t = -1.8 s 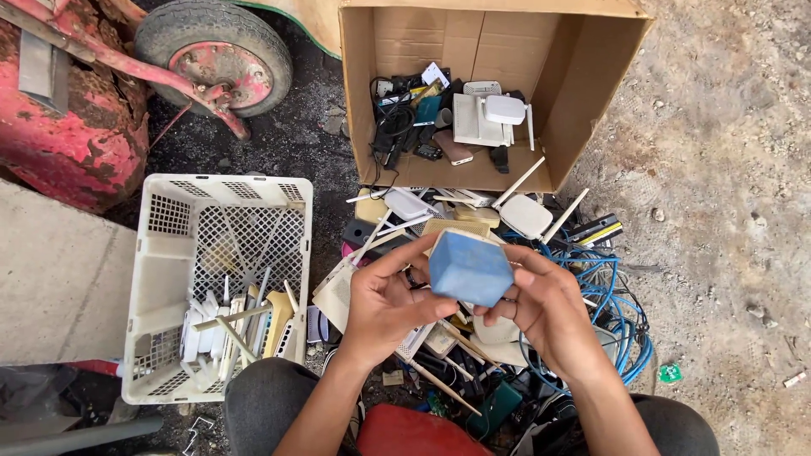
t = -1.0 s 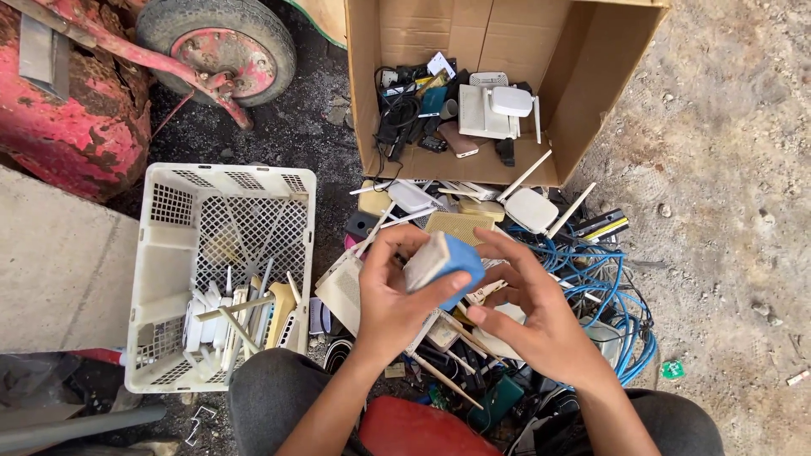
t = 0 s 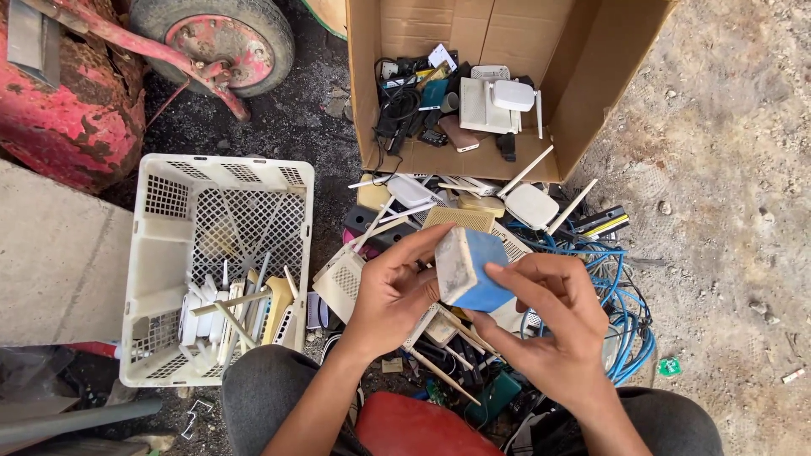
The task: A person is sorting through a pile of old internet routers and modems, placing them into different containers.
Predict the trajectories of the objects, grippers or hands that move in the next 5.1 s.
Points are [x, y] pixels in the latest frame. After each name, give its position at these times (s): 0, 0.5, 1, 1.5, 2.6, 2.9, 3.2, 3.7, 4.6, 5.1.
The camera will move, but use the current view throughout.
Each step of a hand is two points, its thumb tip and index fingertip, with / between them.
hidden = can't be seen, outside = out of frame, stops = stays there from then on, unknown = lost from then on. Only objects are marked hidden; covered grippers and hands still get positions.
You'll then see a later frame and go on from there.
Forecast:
small blue and white box-shaped device: [471, 269] [482, 277] [484, 271] [474, 260] [463, 258] [461, 261] [455, 256] [439, 177] [403, 103] [403, 103]
left hand: [451, 281]/[448, 227] [455, 300]/[449, 248] [455, 298]/[449, 255] [454, 282]/[443, 239] [442, 255]/[444, 238] [436, 246]/[430, 260] [447, 257]/[435, 241] [435, 262]/[422, 233] [400, 265]/[396, 263] [413, 248]/[419, 243]
right hand: [472, 310]/[496, 266] [494, 301]/[499, 245] [522, 270]/[486, 274] [491, 285]/[487, 223] [468, 307]/[483, 226] [467, 301]/[466, 242] [465, 294]/[457, 247] [443, 195]/[463, 178] [408, 135]/[414, 135] [444, 215]/[438, 212]

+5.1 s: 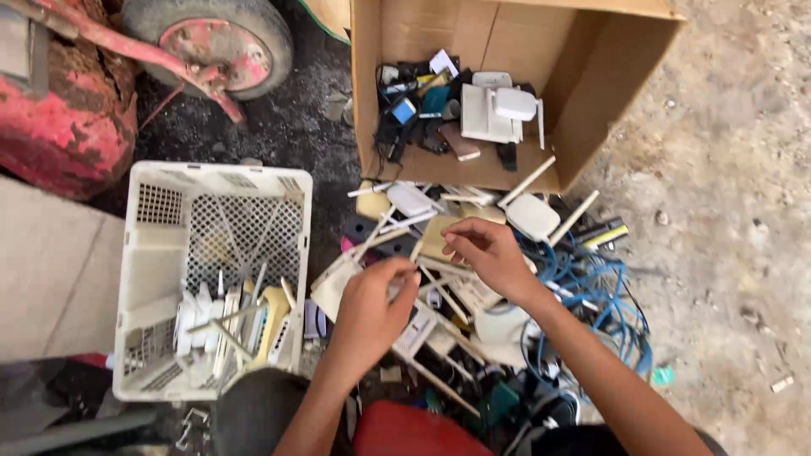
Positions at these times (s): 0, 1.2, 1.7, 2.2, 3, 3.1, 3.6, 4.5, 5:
white vented router with two antennas: [336, 291] [336, 291] [345, 303] [344, 289] [457, 297] [474, 310] [482, 294] [462, 270] [495, 278]
left hand: [416, 277]/[421, 270] [400, 297]/[403, 295] [387, 348]/[387, 323] [400, 340]/[398, 308] [420, 278]/[375, 237] [442, 285]/[415, 245] [445, 266]/[427, 228] [437, 276]/[461, 289] [415, 242]/[453, 246]
right hand: [447, 239]/[440, 235] [399, 295]/[397, 285] [348, 293]/[365, 280] [348, 280]/[362, 270] [478, 264]/[483, 250] [505, 271]/[502, 257] [563, 267]/[549, 255] [566, 293]/[567, 216] [563, 258]/[564, 223]

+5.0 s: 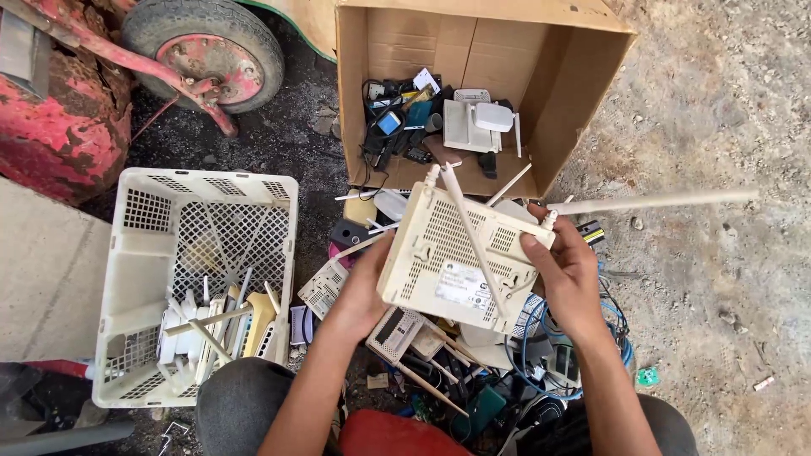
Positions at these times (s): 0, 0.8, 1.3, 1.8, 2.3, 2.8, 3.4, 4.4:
white vented router with two antennas: [464, 260] [442, 285] [436, 300] [440, 299] [431, 302] [438, 303] [430, 312] [400, 304]
left hand: [390, 230]/[428, 237] [423, 247]/[409, 240] [409, 241]/[401, 277] [410, 243]/[391, 285] [406, 227]/[411, 264] [350, 234]/[413, 255] [398, 243]/[411, 236] [413, 260]/[434, 286]
right hand: [525, 240]/[526, 209] [487, 264]/[496, 215] [488, 270]/[492, 225] [520, 239]/[516, 210] [500, 250]/[487, 238] [503, 238]/[485, 236] [478, 258]/[473, 249] [454, 260]/[445, 268]

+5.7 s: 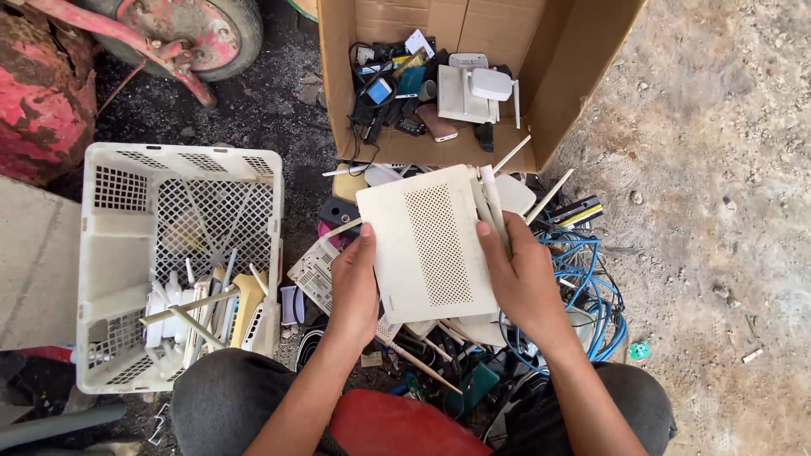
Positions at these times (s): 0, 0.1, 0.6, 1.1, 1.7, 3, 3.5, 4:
white vented router with two antennas: [428, 246] [426, 245] [426, 302] [421, 259] [414, 250] [288, 206] [274, 216] [278, 213]
left hand: [367, 223]/[396, 234] [366, 218]/[395, 240] [451, 294]/[468, 331] [376, 240]/[367, 210] [358, 235]/[357, 214] [325, 260]/[311, 248] [326, 233]/[317, 233] [339, 258]/[327, 249]
right hand: [488, 226]/[481, 222] [484, 227]/[470, 222] [462, 240]/[452, 224] [482, 240]/[475, 222] [438, 232]/[432, 229] [287, 193]/[309, 199] [282, 200]/[302, 190] [287, 201]/[295, 201]

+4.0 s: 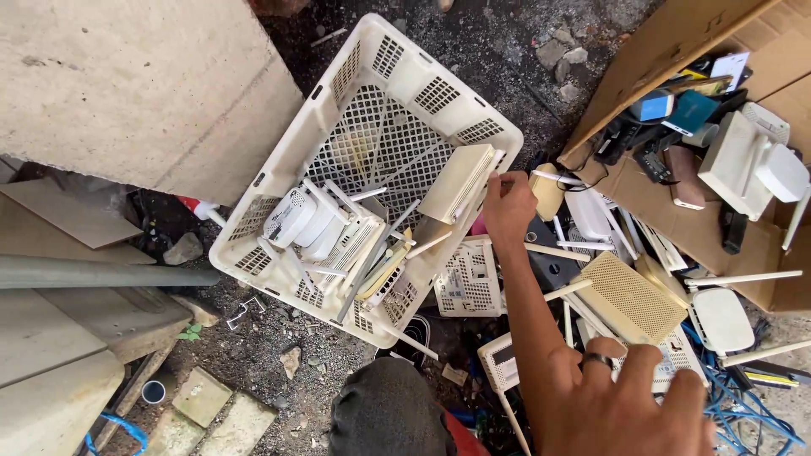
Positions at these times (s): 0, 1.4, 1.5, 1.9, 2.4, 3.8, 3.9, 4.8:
yellowed Tenda router with two antennas: [502, 362] [502, 362] [502, 362] [502, 362] [518, 330] outside outside outside
left hand: [695, 419]/[676, 389] outside/[731, 446] [719, 455]/[708, 430] [674, 430]/[650, 406] [646, 403]/[626, 390] outside outside outside
right hand: [493, 179]/[500, 183] outside outside [569, 381]/[570, 362] [486, 374]/[513, 324] outside outside outside

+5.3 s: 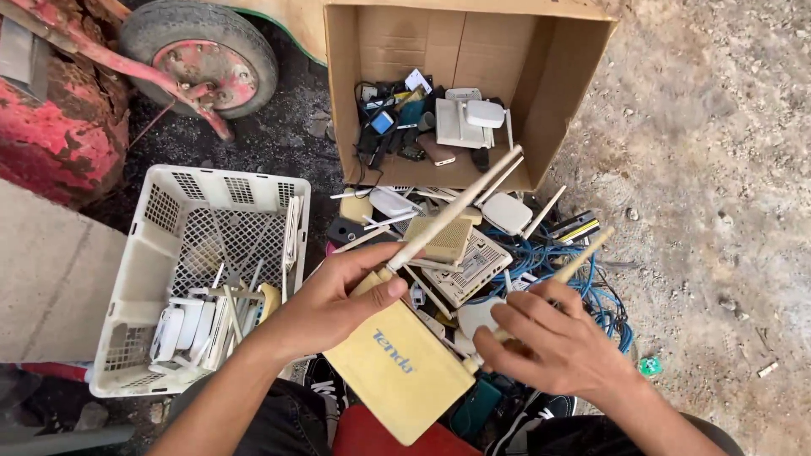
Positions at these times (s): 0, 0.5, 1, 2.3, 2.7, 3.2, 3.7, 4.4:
yellowed Tenda router with two antennas: [395, 357] [379, 354] [376, 352] [426, 324] [439, 351] [405, 288] [433, 301] [469, 301]
left hand: [405, 285]/[427, 257] [399, 289]/[417, 253] [394, 285]/[414, 252] [422, 285]/[399, 215] [454, 317]/[460, 304] [382, 246]/[376, 206] [387, 255]/[382, 228] [448, 335]/[414, 275]
right hand: [485, 327]/[485, 336] [452, 363]/[468, 339] [462, 359]/[462, 342] [506, 307]/[450, 271] [530, 240]/[557, 194] [494, 282]/[495, 236] [539, 264]/[577, 184] [505, 284]/[479, 237]

